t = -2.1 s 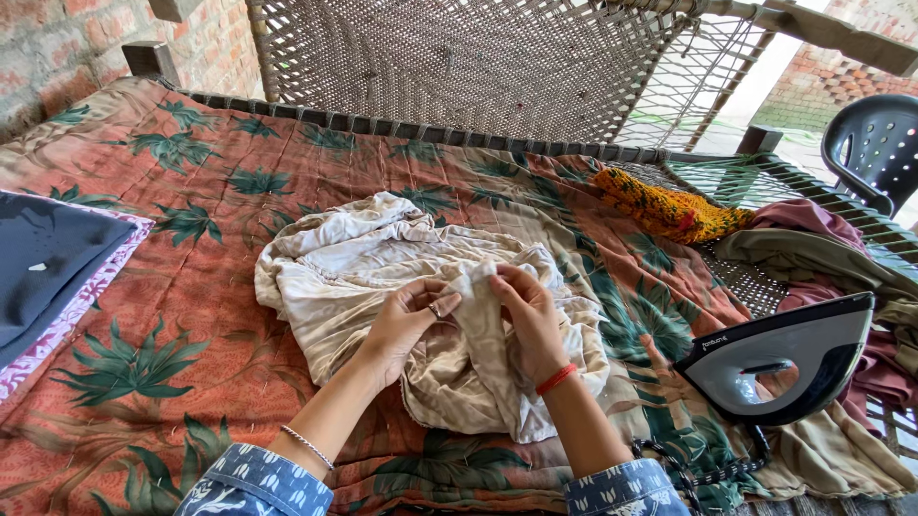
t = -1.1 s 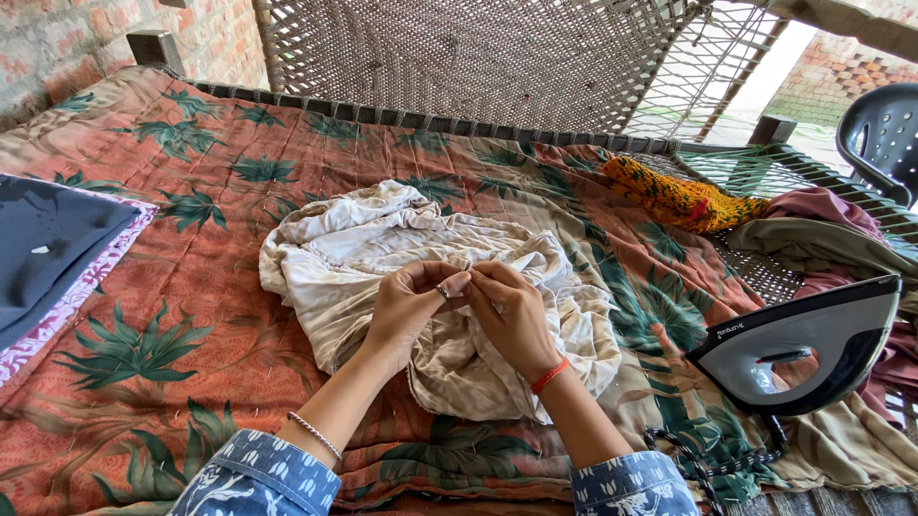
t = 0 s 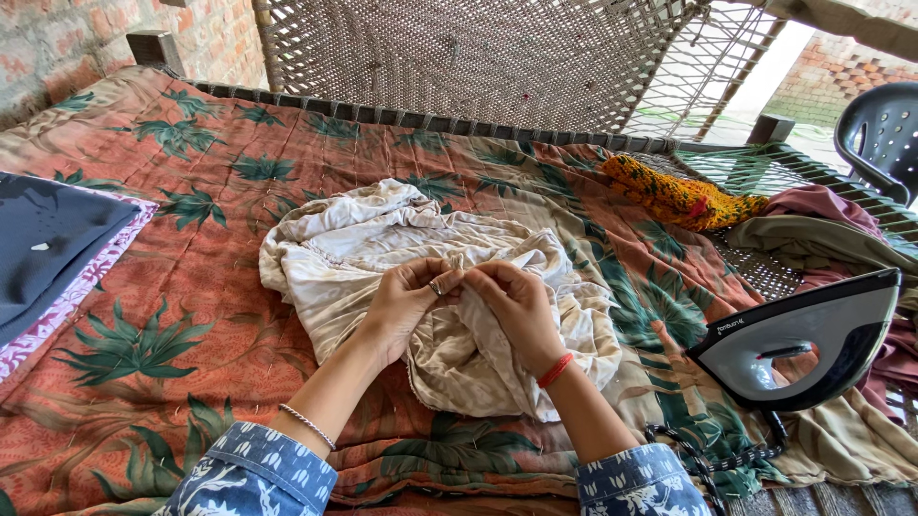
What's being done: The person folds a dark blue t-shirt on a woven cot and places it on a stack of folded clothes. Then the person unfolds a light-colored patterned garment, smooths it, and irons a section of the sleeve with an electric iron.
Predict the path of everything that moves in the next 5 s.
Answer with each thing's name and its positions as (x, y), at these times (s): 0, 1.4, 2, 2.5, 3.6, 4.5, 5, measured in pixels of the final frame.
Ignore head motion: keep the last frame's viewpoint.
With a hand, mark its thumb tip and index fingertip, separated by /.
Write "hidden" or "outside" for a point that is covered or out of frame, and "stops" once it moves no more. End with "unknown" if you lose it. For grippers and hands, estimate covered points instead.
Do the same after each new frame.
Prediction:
cream and beige patterned garment: (435, 294) (382, 318) (391, 321) (404, 322) (409, 335) (409, 334) (414, 349)
left hand: (458, 277)/(457, 277) (389, 270)/(397, 253) (380, 260)/(395, 239) (351, 233)/(352, 232) (377, 267)/(384, 251) (381, 259)/(391, 223) (418, 284)/(408, 205)
right hand: (472, 278)/(466, 275) (421, 315)/(430, 276) (439, 277)/(448, 261) (490, 241)/(484, 230) (484, 251)/(472, 237) (471, 259)/(476, 235) (472, 254)/(473, 215)

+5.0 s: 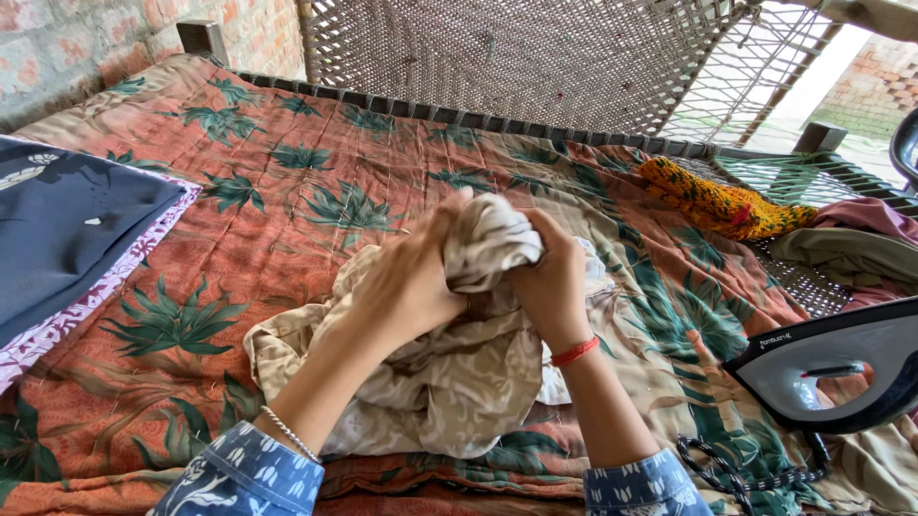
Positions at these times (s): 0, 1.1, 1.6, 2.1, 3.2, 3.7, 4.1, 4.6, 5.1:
cream and beige patterned garment: (448, 344) (439, 330) (439, 329) (445, 324) (437, 335) (438, 341) (436, 338) (441, 338) (438, 352)
left hand: (455, 280)/(449, 199) (432, 276)/(431, 233) (433, 284)/(447, 258) (418, 258)/(429, 241) (427, 257)/(437, 246) (428, 280)/(421, 259) (429, 260)/(440, 247) (425, 266)/(422, 244) (439, 269)/(445, 249)
right hand: (510, 252)/(513, 212) (490, 277)/(479, 246) (490, 268)/(494, 244) (485, 273)/(488, 238) (484, 272)/(481, 241) (493, 267)/(479, 251) (480, 269)/(480, 244) (494, 260)/(476, 240) (499, 270)/(492, 250)

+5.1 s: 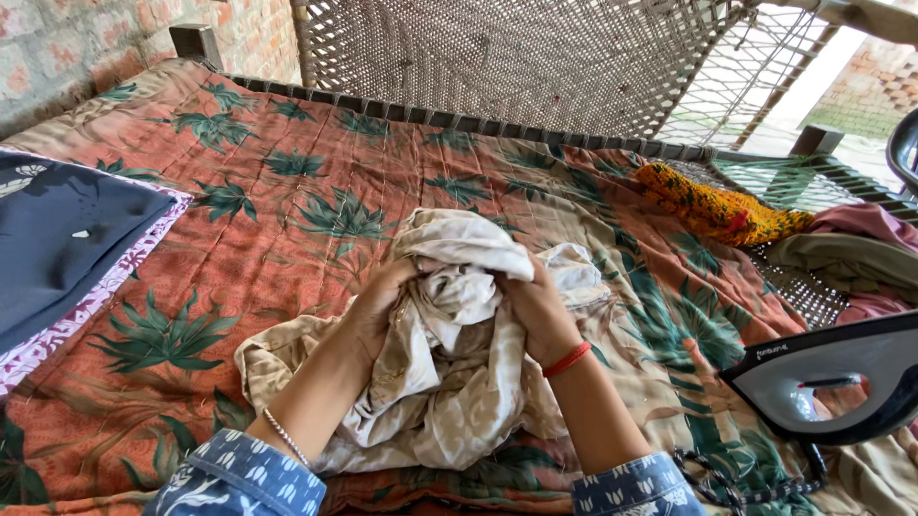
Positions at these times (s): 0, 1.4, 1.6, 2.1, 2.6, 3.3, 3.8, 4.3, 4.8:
cream and beige patterned garment: (438, 351) (438, 352) (430, 327) (432, 306) (432, 307) (370, 311) (431, 297) (401, 312) (405, 310)
left hand: (437, 268)/(443, 248) (432, 264)/(424, 241) (337, 223)/(333, 215) (209, 178)/(215, 190) (415, 133)/(427, 127) (312, 271)/(328, 237) (321, 146)/(324, 152) (352, 301)/(362, 285) (338, 314)/(329, 328)
right hand: (497, 268)/(490, 248) (536, 241)/(526, 239) (682, 221)/(668, 220) outside (498, 48)/(490, 39) (453, 311)/(450, 300) (622, 209)/(628, 195) (440, 280)/(448, 279) (533, 218)/(522, 222)

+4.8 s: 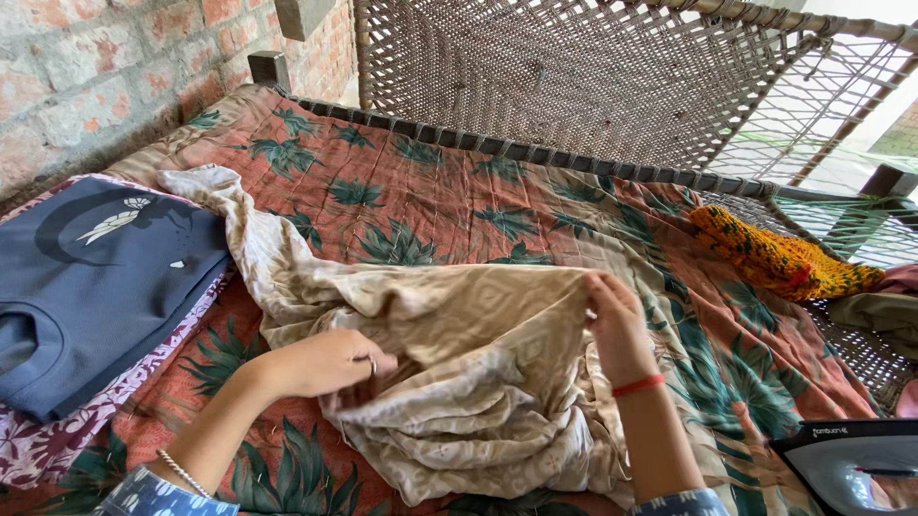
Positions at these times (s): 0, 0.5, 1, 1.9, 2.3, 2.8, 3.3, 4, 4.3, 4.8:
left hand: (390, 369)/(379, 378) (452, 277)/(446, 275) (516, 291)/(519, 275) (463, 386)/(444, 396) (462, 319)/(467, 302) (486, 255)/(496, 244) (475, 247)/(491, 253) (465, 277)/(474, 259) (457, 286)/(470, 271) (464, 273)/(477, 254)
right hand: (585, 279)/(573, 282) (621, 291)/(615, 289) (558, 290)/(544, 283) (542, 321)/(555, 303) (543, 314)/(545, 305) (529, 288)/(519, 268) (525, 307)/(508, 274) (530, 280)/(516, 266) (505, 302)/(502, 281) (538, 263)/(519, 242)

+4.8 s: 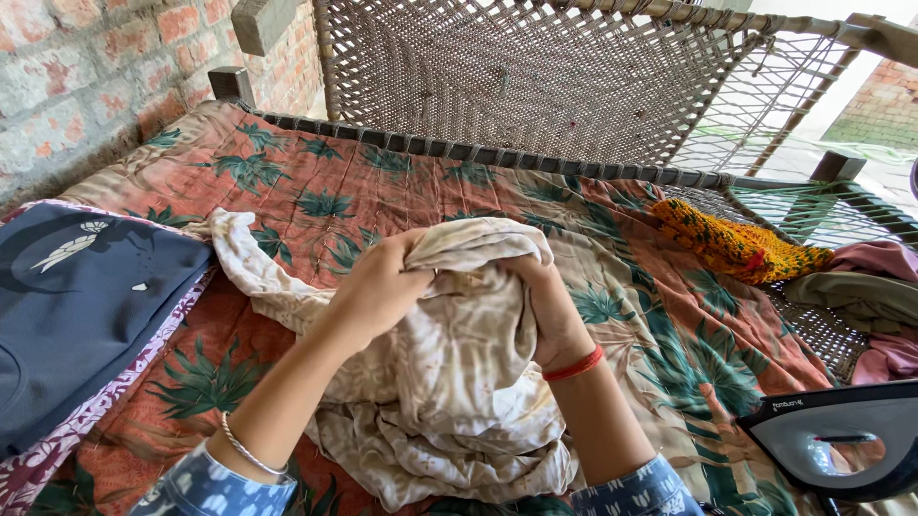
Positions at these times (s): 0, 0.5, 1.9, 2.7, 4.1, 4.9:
cream and beige patterned garment: (438, 365) (433, 376) (443, 372) (441, 374) (448, 350) (450, 376)
left hand: (432, 273)/(444, 254) (443, 285)/(448, 250) (434, 266)/(437, 260) (442, 302)/(450, 273) (380, 242)/(383, 241) (483, 275)/(465, 220)
right hand: (503, 258)/(484, 239) (468, 308)/(466, 238) (484, 275)/(474, 266) (499, 261)/(483, 250) (723, 203)/(693, 197) (502, 283)/(491, 263)

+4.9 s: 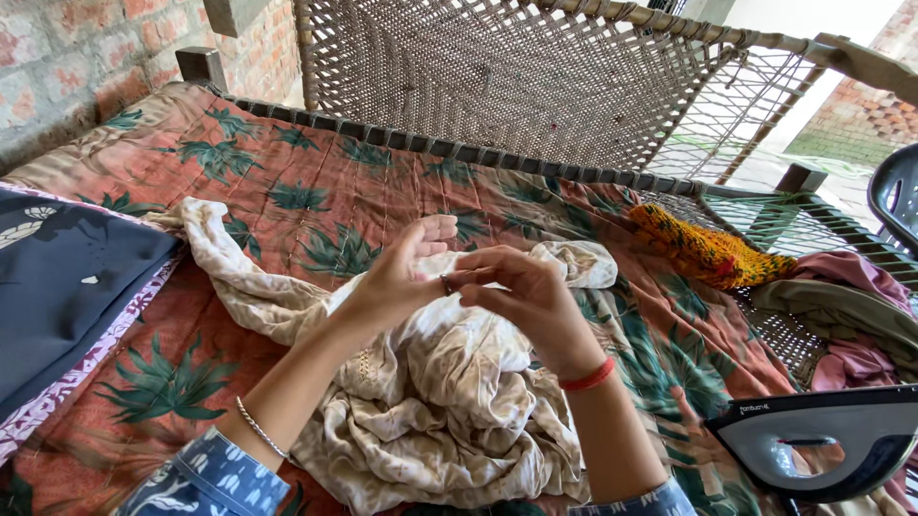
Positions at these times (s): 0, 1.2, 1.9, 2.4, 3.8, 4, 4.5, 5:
cream and beige patterned garment: (430, 380) (390, 326) (328, 319) (215, 346) (196, 377) (210, 393) (318, 425) (347, 168)
left hand: (467, 278)/(449, 221) (288, 188)/(284, 167) (300, 385)/(310, 352) (82, 271)/(74, 234) (278, 357)/(269, 344) (262, 309)/(256, 301) (209, 404)/(204, 376) (192, 39)/(189, 10)
right hand: (485, 286)/(475, 266) (439, 489)/(408, 441) (532, 321)/(526, 291) (523, 325)/(528, 319) (674, 414)/(654, 394) (783, 400)/(752, 371) (905, 346)/(888, 345) (743, 232)/(731, 232)

